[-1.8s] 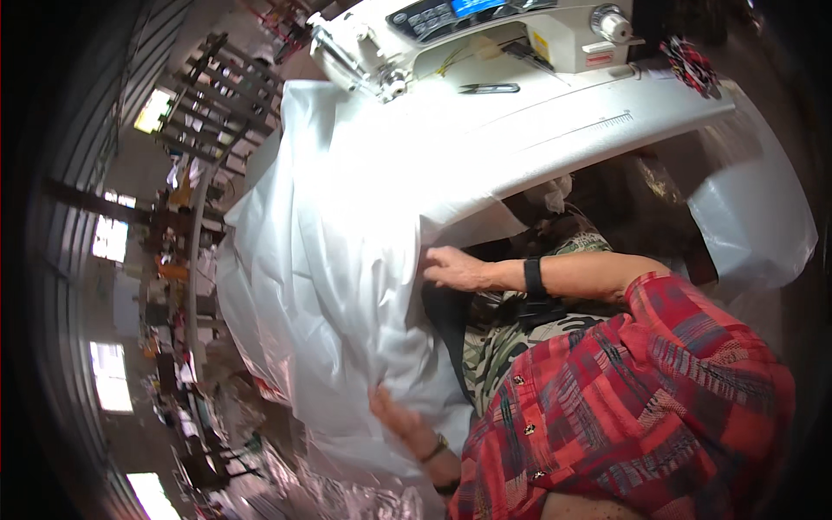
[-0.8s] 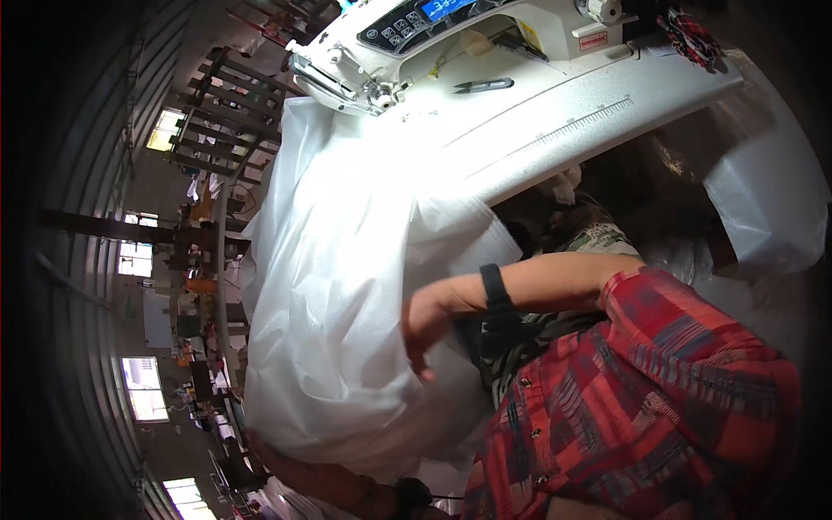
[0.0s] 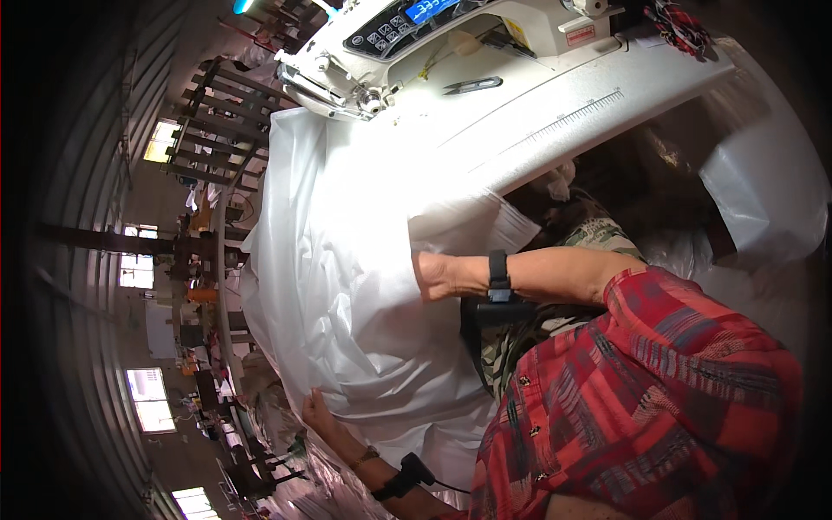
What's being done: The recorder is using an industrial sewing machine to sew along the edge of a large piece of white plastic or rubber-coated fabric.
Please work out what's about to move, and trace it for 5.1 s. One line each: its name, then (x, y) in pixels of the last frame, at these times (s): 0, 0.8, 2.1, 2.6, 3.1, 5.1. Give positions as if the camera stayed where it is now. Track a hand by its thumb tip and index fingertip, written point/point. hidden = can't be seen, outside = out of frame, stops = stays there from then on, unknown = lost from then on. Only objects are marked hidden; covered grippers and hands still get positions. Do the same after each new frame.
large white plastic sheet: (348, 279) (366, 278) (366, 293) (360, 310) (355, 332) (362, 327)
left hand: (311, 388)/(323, 395) (316, 359)/(316, 371) (452, 322)/(457, 320) (460, 344)/(460, 341) (450, 338)/(450, 333) (472, 346)/(468, 337)
right hand: (398, 280)/(383, 283) (467, 296)/(461, 307) (545, 221)/(557, 232) (533, 262)/(532, 249) (474, 327)/(462, 326) (489, 305)/(473, 302)

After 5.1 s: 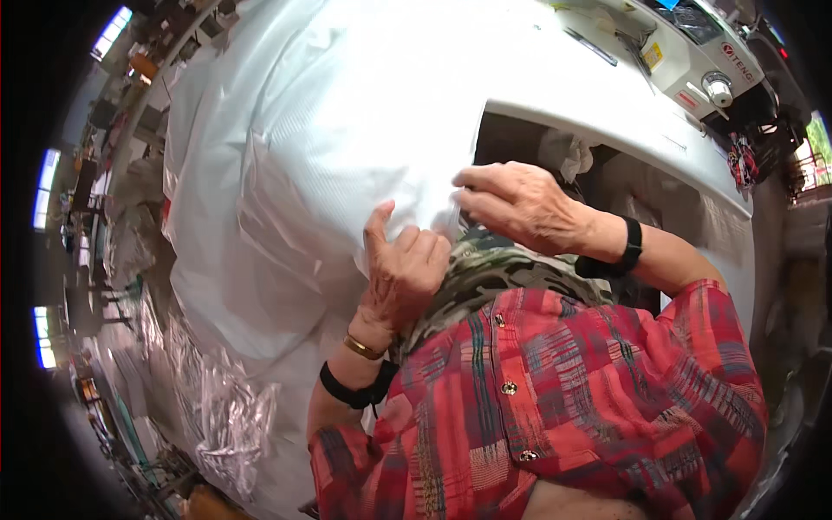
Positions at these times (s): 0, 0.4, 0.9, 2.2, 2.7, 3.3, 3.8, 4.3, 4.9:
large white plastic sheet: (325, 149) (322, 184) (321, 204) (323, 211) (321, 211) (320, 217) (322, 213) (322, 170) (329, 118)
left hand: (437, 247)/(439, 235) (488, 294)/(484, 263) (435, 232)/(444, 221) (443, 233)/(450, 238) (443, 232)/(449, 233) (451, 231)/(450, 231) (463, 258)/(478, 263) (450, 255)/(449, 230) (457, 267)/(458, 255)
right hand: (484, 215)/(474, 201) (478, 235)/(462, 220) (479, 235)/(467, 222) (482, 240)/(470, 231) (487, 242)/(477, 234) (469, 232)/(457, 228) (473, 244)/(460, 232) (477, 249)/(471, 237) (473, 190)/(480, 181)

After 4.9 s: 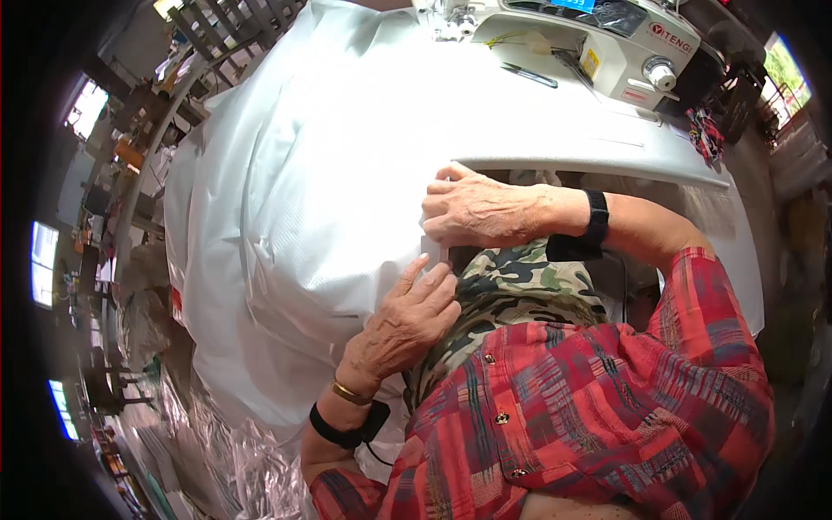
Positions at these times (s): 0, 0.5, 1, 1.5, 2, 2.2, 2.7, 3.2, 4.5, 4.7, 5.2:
large white plastic sheet: (306, 208) (307, 191) (307, 180) (317, 175) (328, 165) (325, 163) (318, 167) (314, 167) (314, 146) (309, 137) (302, 134)
left hand: (445, 318)/(444, 308) (416, 293)/(419, 294) (406, 288)/(408, 290) (408, 298)/(411, 300) (437, 303)/(438, 304) (443, 299)/(441, 300) (450, 288)/(442, 286) (436, 214)/(440, 214) (437, 122)/(435, 123) (437, 120)/(436, 121) (427, 118)/(424, 116)
right hand: (444, 247)/(449, 236) (434, 238)/(437, 215) (432, 192)/(443, 162) (436, 151)/(443, 127) (432, 115)/(442, 94) (435, 118)/(447, 96) (439, 119)/(445, 101) (443, 112)/(444, 96) (451, 105)/(442, 99) (450, 103)/(443, 100) (448, 98)/(448, 102)

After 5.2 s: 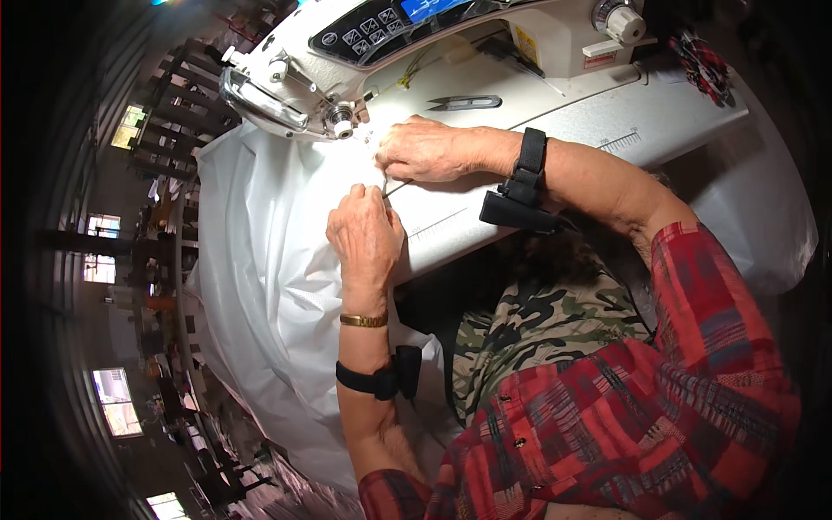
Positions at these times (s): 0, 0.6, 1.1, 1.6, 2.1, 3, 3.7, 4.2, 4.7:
black thread snips: (467, 103) (467, 103) (467, 103) (467, 103) (467, 103) (467, 103) (467, 103) (451, 111) (391, 173)
left hand: (382, 206)/(377, 207) (392, 215)/(389, 209) (384, 195)/(379, 196) (378, 177)/(374, 179) (376, 176)/(372, 179) (386, 196)/(385, 193) (368, 161)/(369, 161) (333, 167)/(337, 168) (341, 195)/(341, 191)
right hand: (392, 173)/(397, 170) (397, 179)/(390, 176) (401, 183)/(394, 176) (395, 166)/(395, 159) (368, 126)/(381, 122) (373, 126)/(385, 122) (425, 125)/(439, 108) (473, 114)/(479, 107) (406, 170)/(406, 161)

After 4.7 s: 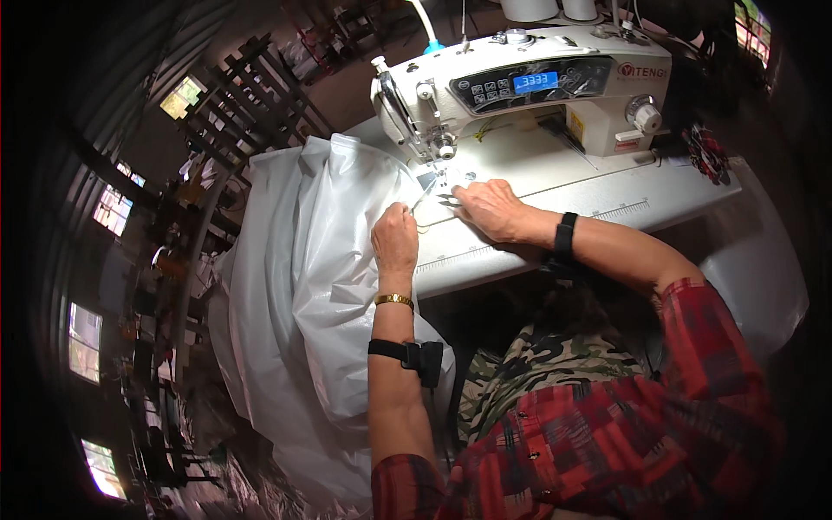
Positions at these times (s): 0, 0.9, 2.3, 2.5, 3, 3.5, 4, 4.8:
large white plastic sheet: (318, 286) (287, 348) hidden hidden hidden hidden hidden hidden
white plastic sheet: hidden hidden hidden hidden (309, 372) (315, 372) (317, 370) (353, 407)
black thread snips: (458, 203) (465, 195) hidden (500, 173) (548, 147) (555, 141) (552, 147) (522, 176)
left hand: (405, 213)/(404, 211) (315, 268)/(266, 264) outside (313, 480)/(299, 474) (353, 416)/(351, 411) (351, 406)/(344, 403) (327, 405)/(329, 405) (408, 425)/(407, 428)

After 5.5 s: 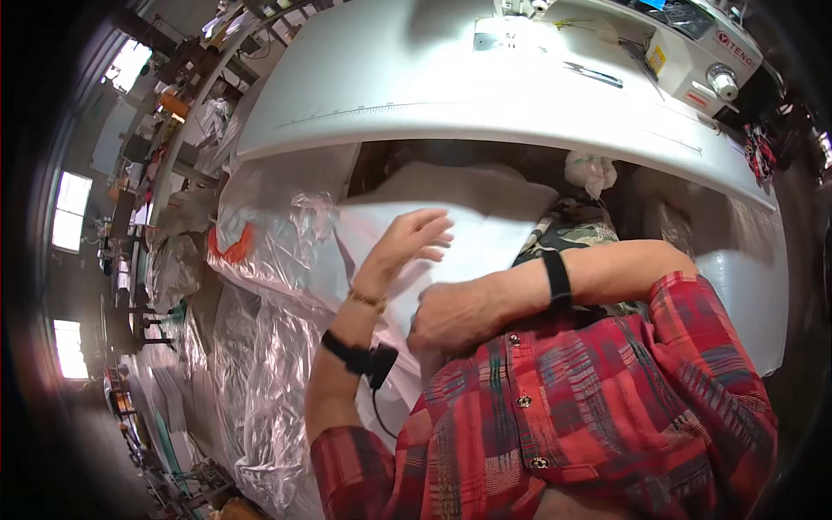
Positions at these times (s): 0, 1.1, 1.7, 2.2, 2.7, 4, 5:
white plastic sheet: (449, 253) (433, 247) (460, 241) (454, 247) (447, 240) (469, 233) (482, 217)
left hand: (444, 223)/(446, 219) (521, 255)/(527, 235) (542, 270)/(538, 255) (555, 286)/(563, 264) (524, 282)/(523, 278) (529, 268)/(527, 254) (265, 144)/(267, 135)
right hand: (446, 345)/(436, 336) (533, 225)/(533, 242) (550, 242)/(553, 253) (545, 239)/(554, 235) (538, 229)/(540, 228) (541, 259)/(552, 262) (685, 160)/(667, 161)

